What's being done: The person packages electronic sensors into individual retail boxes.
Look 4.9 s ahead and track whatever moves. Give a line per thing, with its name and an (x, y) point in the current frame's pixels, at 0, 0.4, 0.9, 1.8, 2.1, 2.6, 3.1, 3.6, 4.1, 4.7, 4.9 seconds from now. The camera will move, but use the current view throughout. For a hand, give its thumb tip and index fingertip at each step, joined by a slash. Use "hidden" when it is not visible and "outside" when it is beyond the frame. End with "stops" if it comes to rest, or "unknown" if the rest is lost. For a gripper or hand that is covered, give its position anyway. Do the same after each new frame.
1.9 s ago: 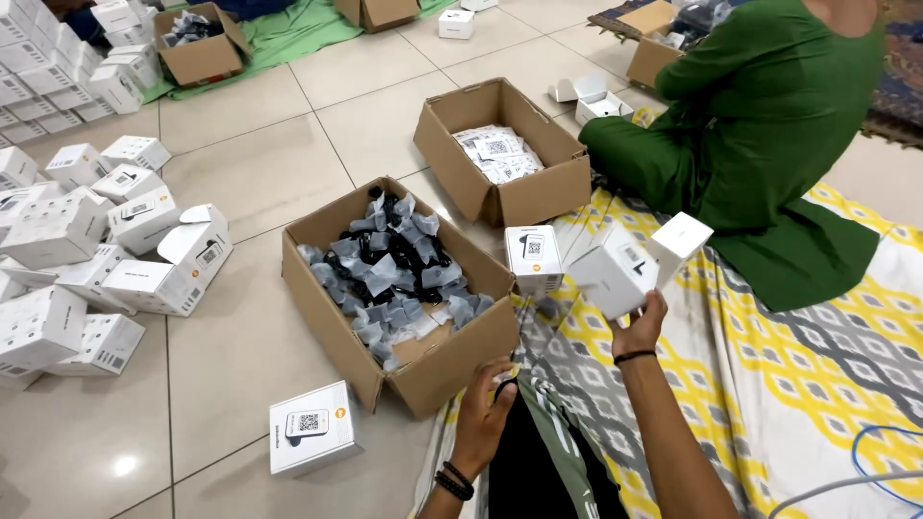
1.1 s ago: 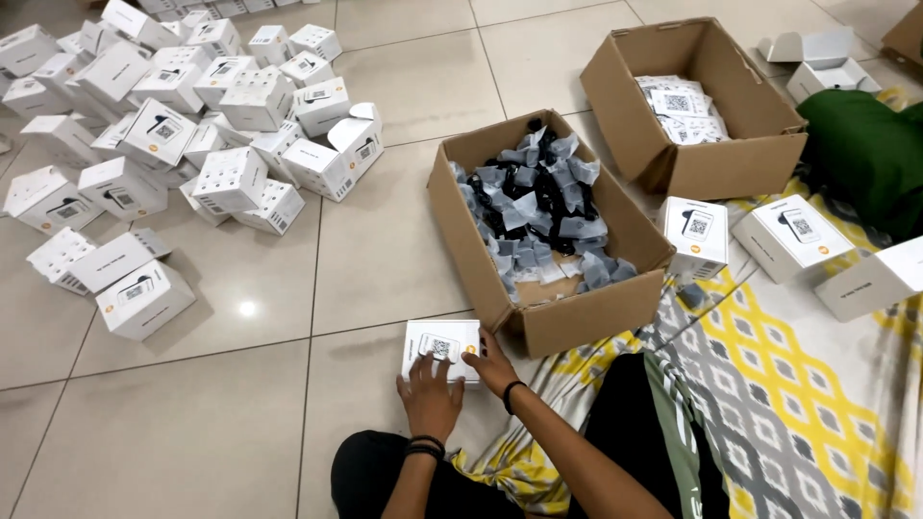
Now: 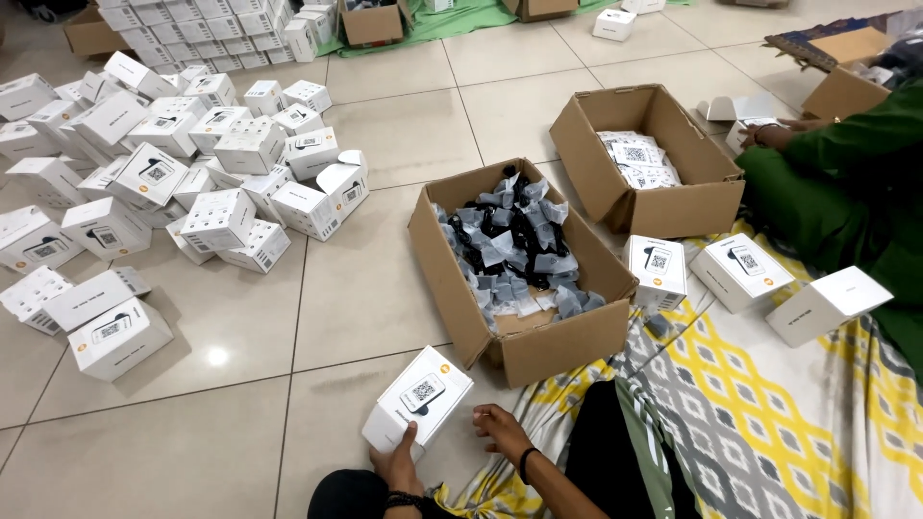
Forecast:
white retail box: (417, 404) (417, 393) (432, 412) (449, 416) (447, 413) (449, 410) (450, 423) (449, 425) (449, 390) stops
white cardboard insert: hidden hidden hidden (451, 412) (454, 412) (458, 410) (456, 401) (349, 398) (356, 399) stops
left hand: (415, 423)/(390, 431) (422, 428)/(422, 428) (449, 443)/(457, 464) (437, 359)/(429, 336) (445, 434)/(442, 403) (448, 429)/(446, 399) (445, 417)/(439, 381) (352, 400)/(321, 387) (446, 377)/(426, 354) (526, 275)/(526, 271) (532, 283)/(534, 277)
right hand: (477, 416)/(474, 412) (462, 479)/(457, 465) (466, 493)/(462, 469) (466, 461)/(454, 426) (472, 477)/(458, 447) (469, 484)/(466, 465) (471, 476)/(460, 440) (474, 481)/(463, 452) (536, 295)/(537, 291) (521, 306)/(527, 293) (521, 318)/(522, 304)

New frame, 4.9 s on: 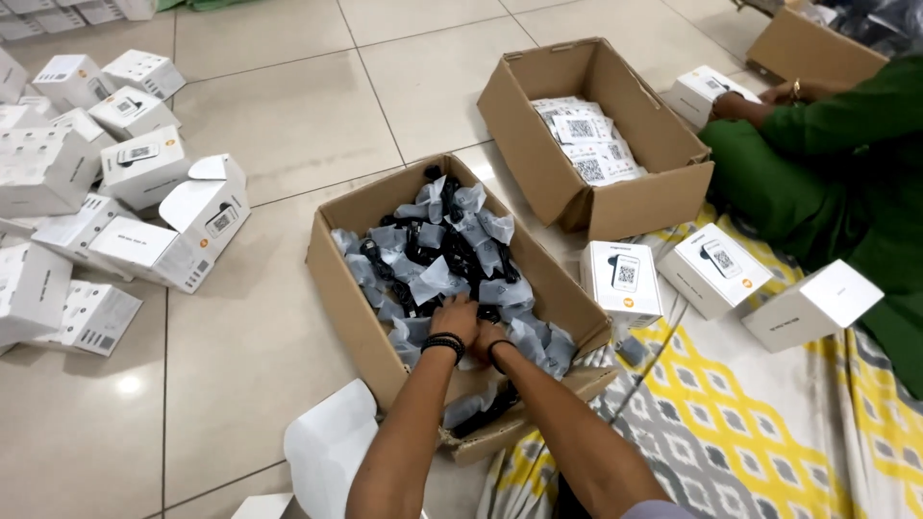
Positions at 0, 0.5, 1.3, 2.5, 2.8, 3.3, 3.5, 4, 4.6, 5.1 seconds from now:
white retail box: (353, 476) (353, 476) (353, 476) (353, 476) (353, 476) outside outside outside (393, 504) (381, 514)
white cardboard insert: (263, 507) (263, 507) (263, 507) (263, 507) (263, 507) (263, 507) (263, 507) (263, 507) outside outside
plastic-wrapped small device: hidden hidden outside outside outside (392, 501) (398, 490) (391, 484) hidden hidden
left hand: (472, 320)/(473, 310) (461, 327)/(458, 315) outside outside outside outside/(356, 517) outside outside outside outside
right hand: (466, 346)/(465, 326) (482, 362)/(493, 342) outside outside outside (394, 497)/(401, 501) (393, 487)/(399, 495) (392, 507)/(398, 472) (305, 490)/(292, 467) outside/(388, 494)

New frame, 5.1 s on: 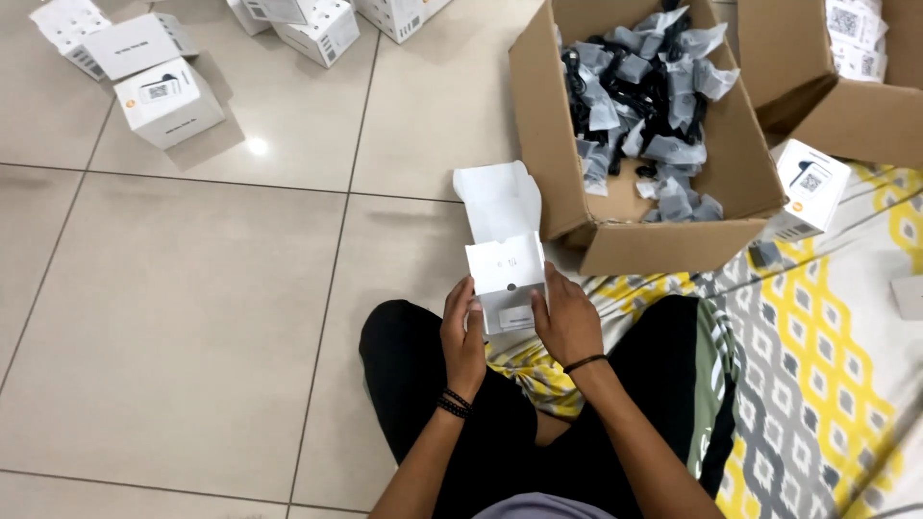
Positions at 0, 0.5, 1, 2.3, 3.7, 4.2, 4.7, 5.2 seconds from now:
white retail box: (509, 288) (515, 284) (513, 286) (513, 297) (527, 300) (534, 310) (536, 307) (528, 309)
white cardboard insert: (506, 267) (528, 287) (528, 283) (535, 304) hidden hidden hidden hidden
left hand: (477, 301)/(471, 278) (503, 315)/(491, 298) (501, 318)/(488, 295) (546, 294)/(548, 260) (486, 264)/(479, 252) (487, 297)/(494, 281) (502, 293)/(503, 280) (505, 282)/(497, 265)
right hand: (535, 292)/(551, 260) (549, 314)/(566, 287) (551, 315)/(562, 282) (553, 321)/(567, 283) (566, 246)/(540, 252) (570, 274)/(549, 272) (566, 259)/(550, 262) (567, 259)/(548, 260)

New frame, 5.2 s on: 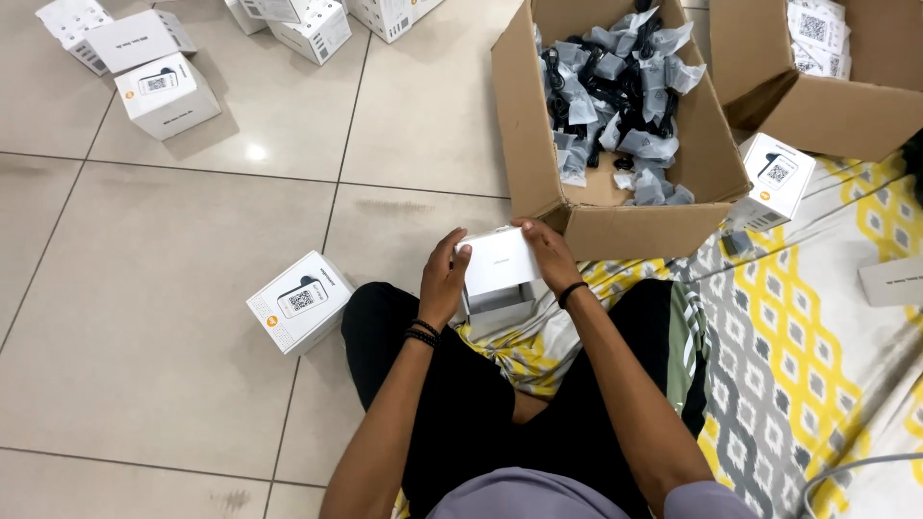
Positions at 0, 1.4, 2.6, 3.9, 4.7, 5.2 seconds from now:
white retail box: (498, 278) (488, 249) (805, 134) stops
white retail box: (300, 303) (300, 303) (300, 303) (476, 238) (486, 257) (482, 252)
left hand: (468, 246)/(463, 232) (470, 263)/(453, 250) (481, 251)/(474, 228) (459, 271)/(440, 233) (474, 306)/(488, 280) (486, 220)/(489, 209)
right hand: (529, 222)/(513, 227) (519, 254)/(537, 233) (567, 207)/(559, 201) (494, 256)/(496, 262) (483, 306)/(486, 287) (484, 309)/(483, 301)

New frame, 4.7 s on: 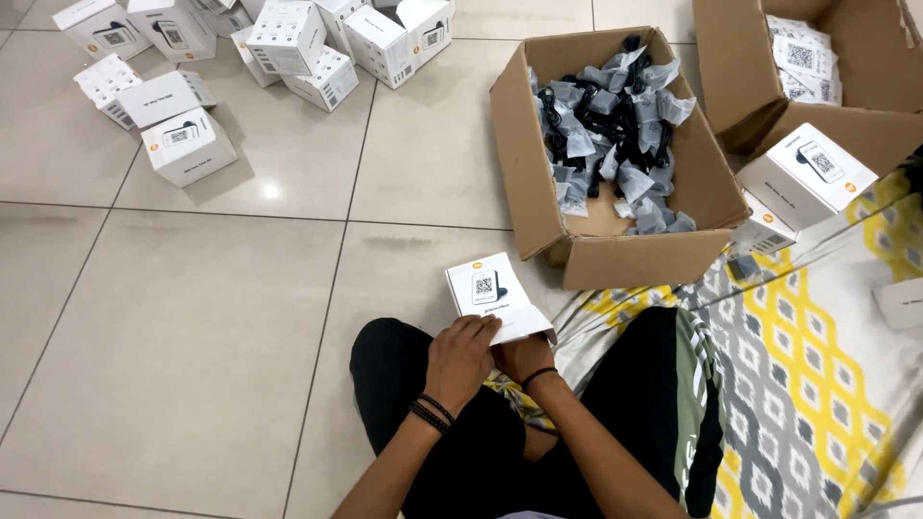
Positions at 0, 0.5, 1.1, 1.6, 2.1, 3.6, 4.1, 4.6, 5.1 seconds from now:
white cardboard insert: hidden (496, 294) (493, 292) (490, 290) (396, 273) (408, 281) stops
plastic-wrapped small device: hidden hidden hidden hidden hidden (561, 276) (464, 320) (455, 335) (463, 337)
coiled black cable: hidden hidden hidden hidden hidden hidden hidden (482, 268) (446, 293)
left hand: (483, 348)/(496, 321) (492, 263)/(495, 253) (486, 306)/(480, 271) (482, 304)/(473, 280) (395, 287)/(366, 259) (563, 271)/(569, 265) (463, 315)/(470, 311) (453, 326)/(457, 327) (449, 307)/(454, 311)
right hand: (493, 348)/(494, 328) (493, 350)/(492, 342) (495, 353)/(491, 339) (492, 362)/(493, 339) (489, 355)/(493, 332) (586, 180)/(582, 191) (587, 186)/(595, 189) (502, 299)/(501, 284) (469, 369)/(462, 344)

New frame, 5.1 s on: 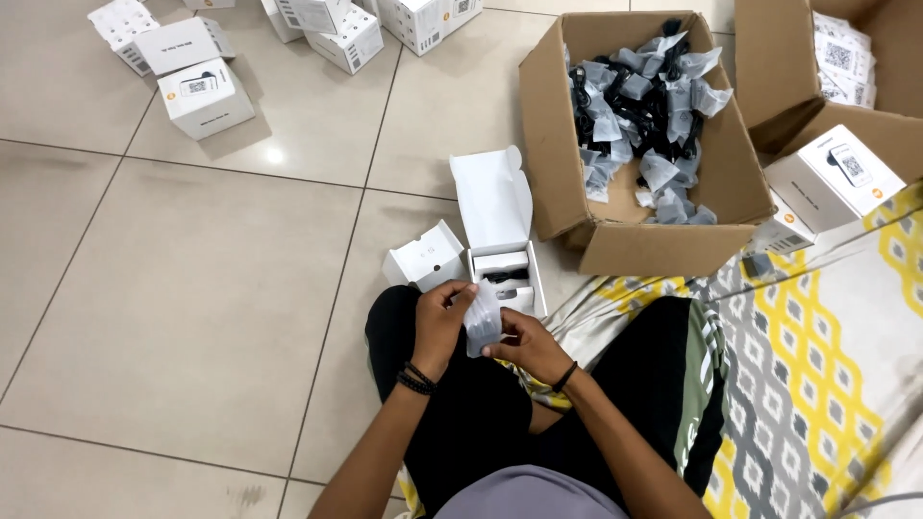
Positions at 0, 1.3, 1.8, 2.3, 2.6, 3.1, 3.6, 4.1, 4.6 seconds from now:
white cardboard insert: (425, 257) (425, 257) (425, 257) (424, 254) (412, 256) (452, 256) (509, 278) (508, 285) (501, 274)
plastic-wrapped small device: (482, 320) (503, 269) (503, 275) (501, 279) (501, 279) hidden hidden hidden hidden
left hand: (471, 288)/(475, 292) (495, 312)/(490, 281) (487, 324)/(483, 291) (425, 272)/(402, 251) (420, 280)/(392, 268) (438, 290)/(411, 262) (481, 303)/(479, 276) (489, 304)/(477, 276) (482, 249)/(440, 223)
right hand: (485, 353)/(479, 326) (509, 261)/(510, 265) (501, 283)/(512, 268) (448, 261)/(448, 237) (435, 253)/(444, 231) (484, 281)/(491, 245) (545, 292)/(549, 269) (538, 307)/(541, 267) (531, 253)/(542, 241)

